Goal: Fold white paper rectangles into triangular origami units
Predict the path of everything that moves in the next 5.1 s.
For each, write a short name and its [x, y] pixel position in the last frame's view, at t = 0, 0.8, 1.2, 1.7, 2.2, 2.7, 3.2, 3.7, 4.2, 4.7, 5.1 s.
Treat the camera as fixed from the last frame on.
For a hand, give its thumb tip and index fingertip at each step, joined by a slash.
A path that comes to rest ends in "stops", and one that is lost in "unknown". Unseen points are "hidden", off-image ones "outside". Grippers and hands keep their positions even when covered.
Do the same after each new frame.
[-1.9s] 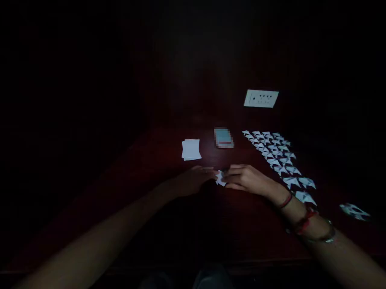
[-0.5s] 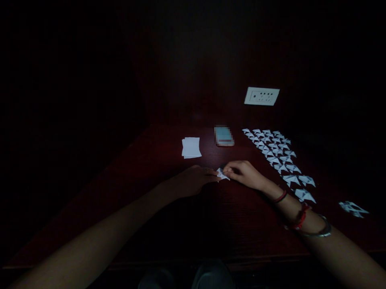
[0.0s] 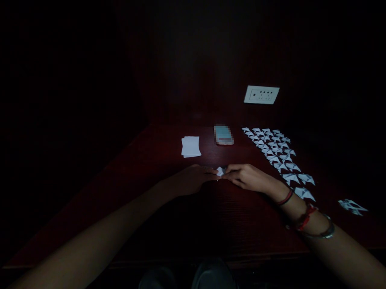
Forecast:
small folded white origami unit: [220, 172] [221, 173] [224, 174] [227, 175] [227, 177] [226, 178] [226, 179] [226, 178] [226, 178] [224, 174] [229, 169]
left hand: [202, 180]/[221, 179] [205, 180]/[220, 180] [206, 181]/[221, 181] [208, 182]/[224, 181] [206, 183]/[224, 181] [211, 183]/[224, 180] [213, 183]/[226, 179] [212, 182]/[226, 178] [210, 182]/[226, 177] [202, 168]/[216, 164] [202, 168]/[213, 165]
right hand: [232, 180]/[222, 182] [237, 179]/[227, 183] [233, 166]/[226, 162] [225, 171]/[220, 167] [227, 173]/[225, 176] [230, 175]/[224, 178] [233, 176]/[225, 178] [233, 176]/[229, 179] [234, 176]/[227, 178] [225, 182]/[219, 173] [240, 163]/[229, 165]

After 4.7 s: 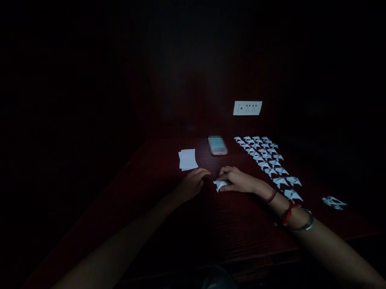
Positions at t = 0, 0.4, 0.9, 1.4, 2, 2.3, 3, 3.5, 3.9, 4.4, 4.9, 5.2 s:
small folded white origami unit: [220, 185] [225, 180] [225, 177] [228, 177] [239, 167] [282, 155] [284, 162] stops
left hand: [200, 180]/[212, 175] [200, 179]/[210, 176] [199, 179]/[207, 176] [201, 178]/[209, 174] [223, 161]/[230, 158] [253, 155]/[258, 151] [257, 160]/[263, 156] [256, 160]/[262, 156] [213, 161]/[219, 154] [181, 172]/[181, 163] [179, 169]/[181, 161] [181, 173]/[182, 163]
right hand: [222, 192]/[216, 183] [233, 172]/[224, 176] [230, 183]/[224, 169] [232, 181]/[230, 173] [245, 170]/[240, 164] [287, 158]/[281, 153] [290, 163]/[282, 159] [292, 156]/[286, 150] [246, 158]/[241, 156] [191, 171]/[188, 163] [192, 167]/[188, 166] [192, 169]/[190, 169]

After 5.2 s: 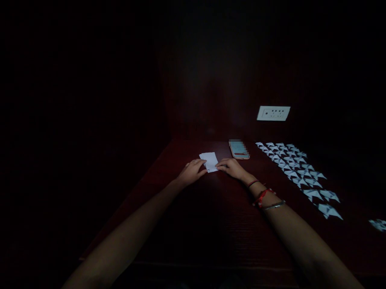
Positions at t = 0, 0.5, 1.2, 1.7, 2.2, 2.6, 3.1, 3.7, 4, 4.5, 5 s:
white paper rectangle: [210, 161] [210, 159] [249, 192] [244, 188] [244, 188] [244, 189] [245, 191] stops
left hand: [206, 171]/[207, 162] [206, 167]/[207, 159] [227, 184]/[234, 171] [235, 198]/[243, 190] [229, 188]/[235, 182] [228, 188]/[234, 183] [227, 188]/[234, 181] [227, 187]/[234, 177] [227, 187]/[233, 179] stops
right hand: [218, 168]/[215, 168] [220, 164]/[217, 165] [252, 171]/[251, 173] [247, 174]/[241, 167] [242, 175]/[236, 175] [244, 178]/[236, 177] [246, 182]/[237, 183] [242, 186]/[234, 183] [243, 186]/[234, 184] [243, 187]/[234, 185] [248, 184]/[235, 184]

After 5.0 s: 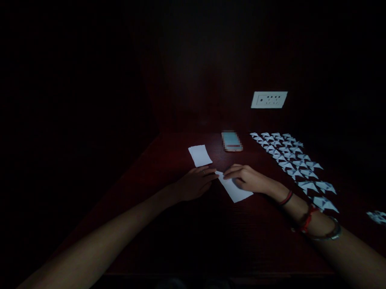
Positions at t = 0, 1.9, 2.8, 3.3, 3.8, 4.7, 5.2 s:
white paper rectangle: [235, 188] [229, 173] [228, 180] [225, 185] stops
left hand: [211, 184]/[219, 177] [213, 182]/[219, 176] [213, 193]/[223, 188] [214, 191]/[222, 185] [215, 191]/[221, 184] [216, 190]/[225, 183] [217, 189]/[226, 183]
right hand: [235, 180]/[222, 180] [241, 174]/[237, 169] [239, 175]/[232, 172] [241, 182]/[229, 182] [240, 183]/[228, 183] [241, 182]/[229, 183] [244, 182]/[229, 184]

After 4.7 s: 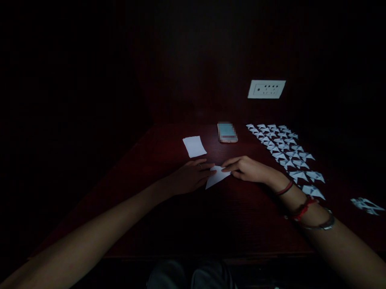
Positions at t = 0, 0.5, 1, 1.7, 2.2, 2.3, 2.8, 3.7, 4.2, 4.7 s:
white paper rectangle: [217, 175] [217, 175] [217, 175] [217, 174] [216, 173] [216, 173] [216, 174] [218, 174] [218, 173] [224, 172]
left hand: [208, 179]/[217, 173] [209, 178]/[218, 173] [210, 177]/[219, 172] [209, 177]/[216, 171] [208, 178]/[215, 171] [208, 178]/[215, 171] [209, 179]/[217, 171] [207, 180]/[219, 172] [209, 180]/[222, 174] [215, 185]/[230, 176]
right hand: [233, 172]/[221, 173] [235, 172]/[221, 174] [230, 168]/[220, 171] [239, 166]/[230, 170] [231, 166]/[217, 165] [229, 168]/[217, 167] [233, 171]/[225, 174] [237, 172]/[229, 175] [241, 172]/[232, 175] [243, 172]/[236, 175]

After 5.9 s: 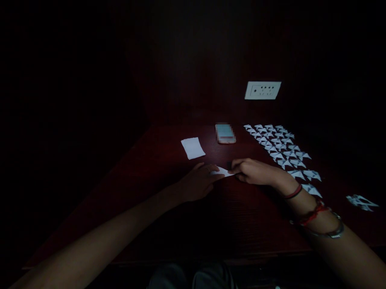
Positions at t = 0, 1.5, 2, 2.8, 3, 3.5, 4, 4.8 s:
white paper rectangle: [221, 173] [216, 173] [216, 173] [217, 174] [217, 174] [217, 174] [218, 174] [212, 181]
left hand: [212, 184]/[226, 176] [214, 184]/[219, 172] [213, 184]/[219, 172] [211, 184]/[218, 172] [210, 183]/[217, 171] [209, 181]/[216, 172] [209, 185]/[218, 177] [213, 171]/[214, 173]
right hand: [240, 176]/[231, 179] [225, 170]/[216, 170] [224, 171]/[213, 169] [225, 171]/[215, 169] [227, 171]/[216, 169] [243, 173]/[232, 176] [236, 164]/[228, 162] [223, 171]/[221, 173]

